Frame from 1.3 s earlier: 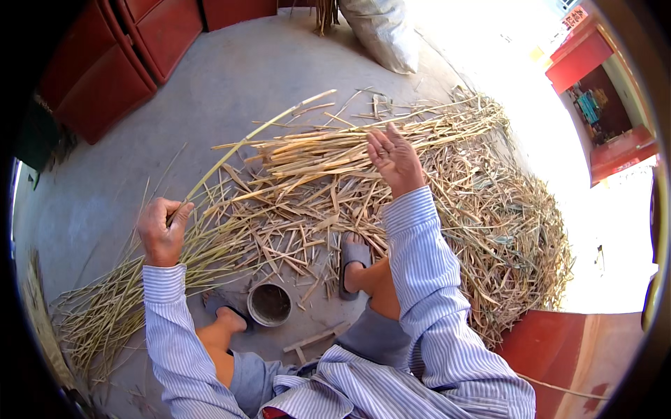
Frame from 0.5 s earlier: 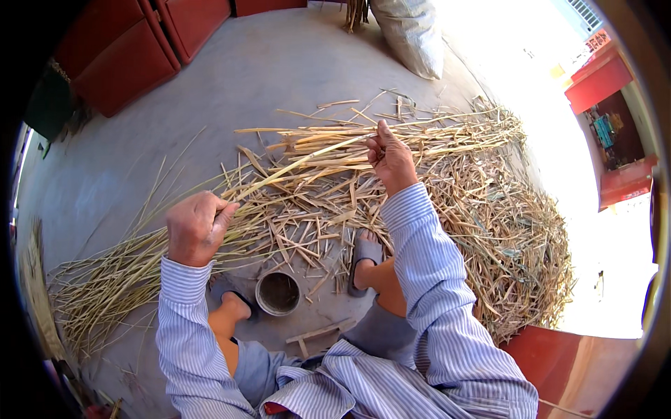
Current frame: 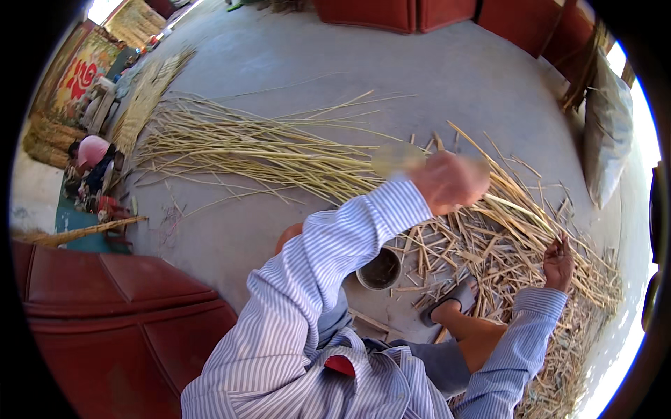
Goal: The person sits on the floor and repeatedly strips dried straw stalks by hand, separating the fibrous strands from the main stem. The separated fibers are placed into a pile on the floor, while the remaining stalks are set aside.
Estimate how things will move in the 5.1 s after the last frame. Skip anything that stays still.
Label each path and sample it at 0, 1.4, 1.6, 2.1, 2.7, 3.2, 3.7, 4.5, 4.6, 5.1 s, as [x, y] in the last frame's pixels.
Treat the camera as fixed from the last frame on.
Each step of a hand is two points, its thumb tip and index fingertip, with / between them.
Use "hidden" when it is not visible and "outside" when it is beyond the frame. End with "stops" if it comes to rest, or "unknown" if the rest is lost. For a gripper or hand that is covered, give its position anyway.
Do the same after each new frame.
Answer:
long thick straw stalk: hidden hidden hidden [521, 230] [552, 251] [564, 251] [548, 219] [533, 207] [532, 207] [516, 223]
left hand: [469, 193]/[471, 187] [400, 206]/[399, 191] [404, 212]/[405, 197] [404, 223]/[409, 208] [482, 213]/[503, 199] [489, 188]/[484, 179] [488, 183]/[492, 163] [488, 146]/[483, 128] [478, 158]/[474, 138] [466, 177]/[465, 168]
right hand: [567, 239]/[564, 233] [460, 163]/[461, 167] [479, 211]/[479, 212] [502, 211]/[506, 215] [520, 210]/[519, 208] [574, 251]/[569, 249] [577, 237]/[568, 239] [567, 226]/[560, 221] [570, 229]/[564, 224] [538, 233]/[530, 229]

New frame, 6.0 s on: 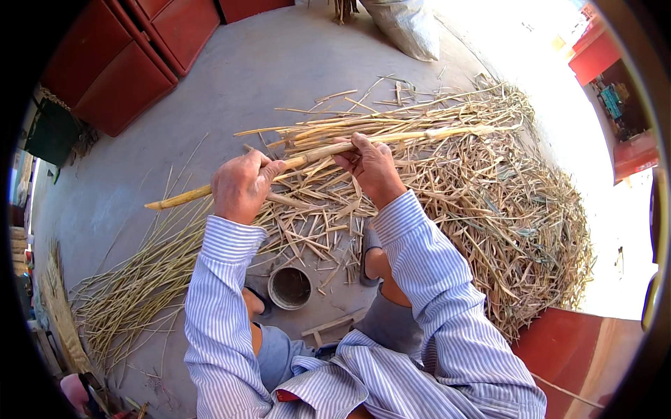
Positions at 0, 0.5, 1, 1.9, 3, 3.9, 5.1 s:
long thick straw stalk: [335, 149] [328, 154] [324, 152] [297, 148] [269, 174] [260, 171] [245, 185]
left hand: [284, 164]/[266, 168] [311, 178]/[296, 165] [253, 193]/[242, 192] [209, 200]/[198, 198] [268, 185]/[250, 191] [196, 188]/[196, 213] [225, 205]/[203, 213]
right hand: [358, 133]/[346, 138] [341, 134]/[334, 142] [416, 117]/[403, 115] [412, 107]/[404, 109] [329, 125]/[323, 127] [399, 105]/[397, 103] [380, 104]/[373, 110]

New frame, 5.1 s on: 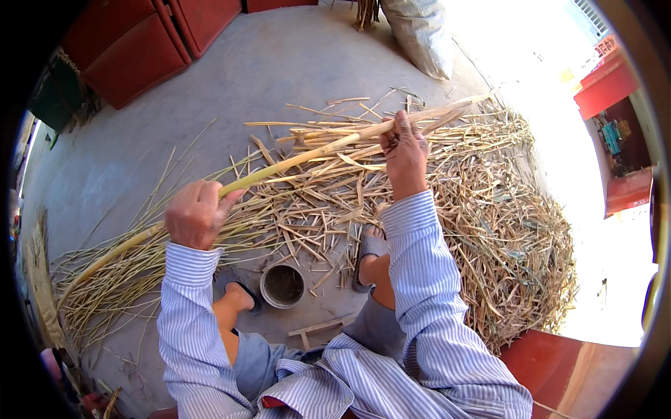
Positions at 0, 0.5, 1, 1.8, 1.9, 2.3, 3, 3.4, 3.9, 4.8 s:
long thick straw stalk: [262, 174] [255, 179] [251, 180] [256, 178] [252, 178] [239, 183] [231, 193] [225, 204] [232, 217] [222, 212]
left hand: [239, 192]/[214, 197] [245, 195]/[224, 196] [226, 202]/[207, 213] [260, 187]/[244, 185] [244, 195]/[227, 199] [237, 188]/[218, 190] [222, 204]/[199, 211] [212, 214]/[192, 227] [242, 218]/[223, 226] [222, 218]/[207, 225]
right hand: [404, 114]/[396, 118] [398, 113]/[390, 117] [404, 114]/[397, 108] [342, 127]/[324, 137] [377, 113]/[360, 120] [383, 116]/[367, 122] [377, 112]/[371, 121] [380, 119]/[371, 115] [408, 115]/[398, 110] [414, 115]/[405, 119]

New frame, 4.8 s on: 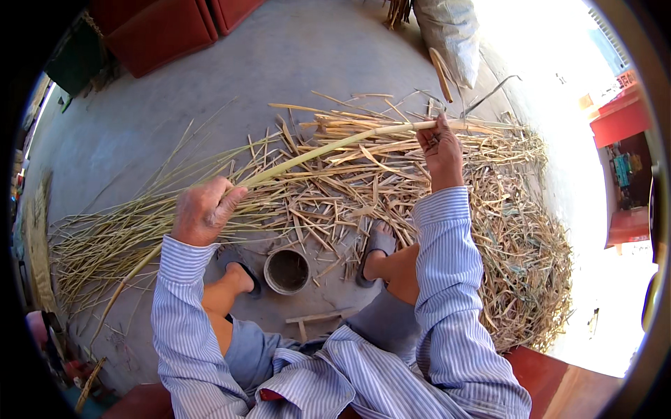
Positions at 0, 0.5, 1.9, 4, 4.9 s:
long thick straw stalk: [243, 185] [250, 178] [266, 179] [232, 207] [196, 252]
left hand: [245, 191]/[226, 196] [248, 190]/[225, 191] [273, 186]/[256, 183] [231, 222]/[220, 215] [254, 215]/[247, 215]
right hand: [444, 116]/[434, 119] [426, 112]/[417, 114] [407, 113]/[398, 120] [475, 149]/[465, 155] [448, 124]/[442, 127]

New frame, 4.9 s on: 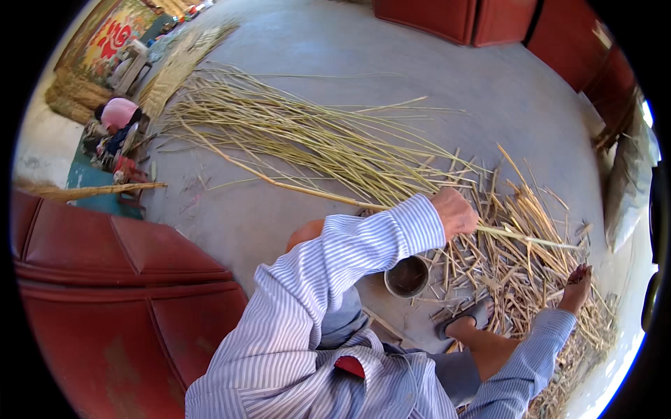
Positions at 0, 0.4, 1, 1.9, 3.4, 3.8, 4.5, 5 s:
long thick straw stalk: [388, 208] [443, 222] [391, 175] hidden hidden hidden hidden hidden
left hand: [460, 226]/[457, 222] [447, 229]/[448, 218] [496, 222]/[495, 218] [448, 215]/[445, 211] [445, 236]/[451, 219] [450, 241]/[456, 226] [455, 243]/[459, 228] [451, 254]/[457, 239]
right hand: [592, 270]/[588, 269] [572, 233]/[564, 234] [568, 255]/[564, 257] [493, 198]/[486, 199] [497, 274]/[512, 268] [508, 302]/[510, 295] [503, 258]/[506, 253] [502, 258]/[508, 255]

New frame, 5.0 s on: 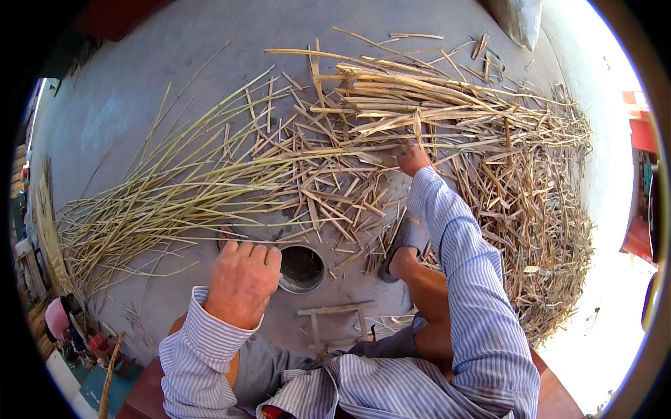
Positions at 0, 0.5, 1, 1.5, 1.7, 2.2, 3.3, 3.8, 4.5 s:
straw stalk with dry sheath: [404, 147] [434, 139] [401, 190] [372, 218] [382, 192] [478, 204] [455, 191] [416, 189] [394, 200]
left hand: [279, 278]/[271, 256] [282, 254]/[279, 229] [320, 228]/[297, 209] [194, 244]/[163, 218] [251, 238]/[212, 209] [243, 242]/[218, 241] [229, 197]/[199, 222] [271, 250]/[229, 221] [274, 191]/[248, 169]
right hand: [399, 155]/[405, 144] [442, 130]/[442, 133] [421, 139]/[405, 146] [498, 136]/[482, 131] [498, 125]/[473, 128] [565, 153]/[549, 129] [583, 176]/[571, 166] [500, 129]/[490, 125] [550, 146]/[535, 128]

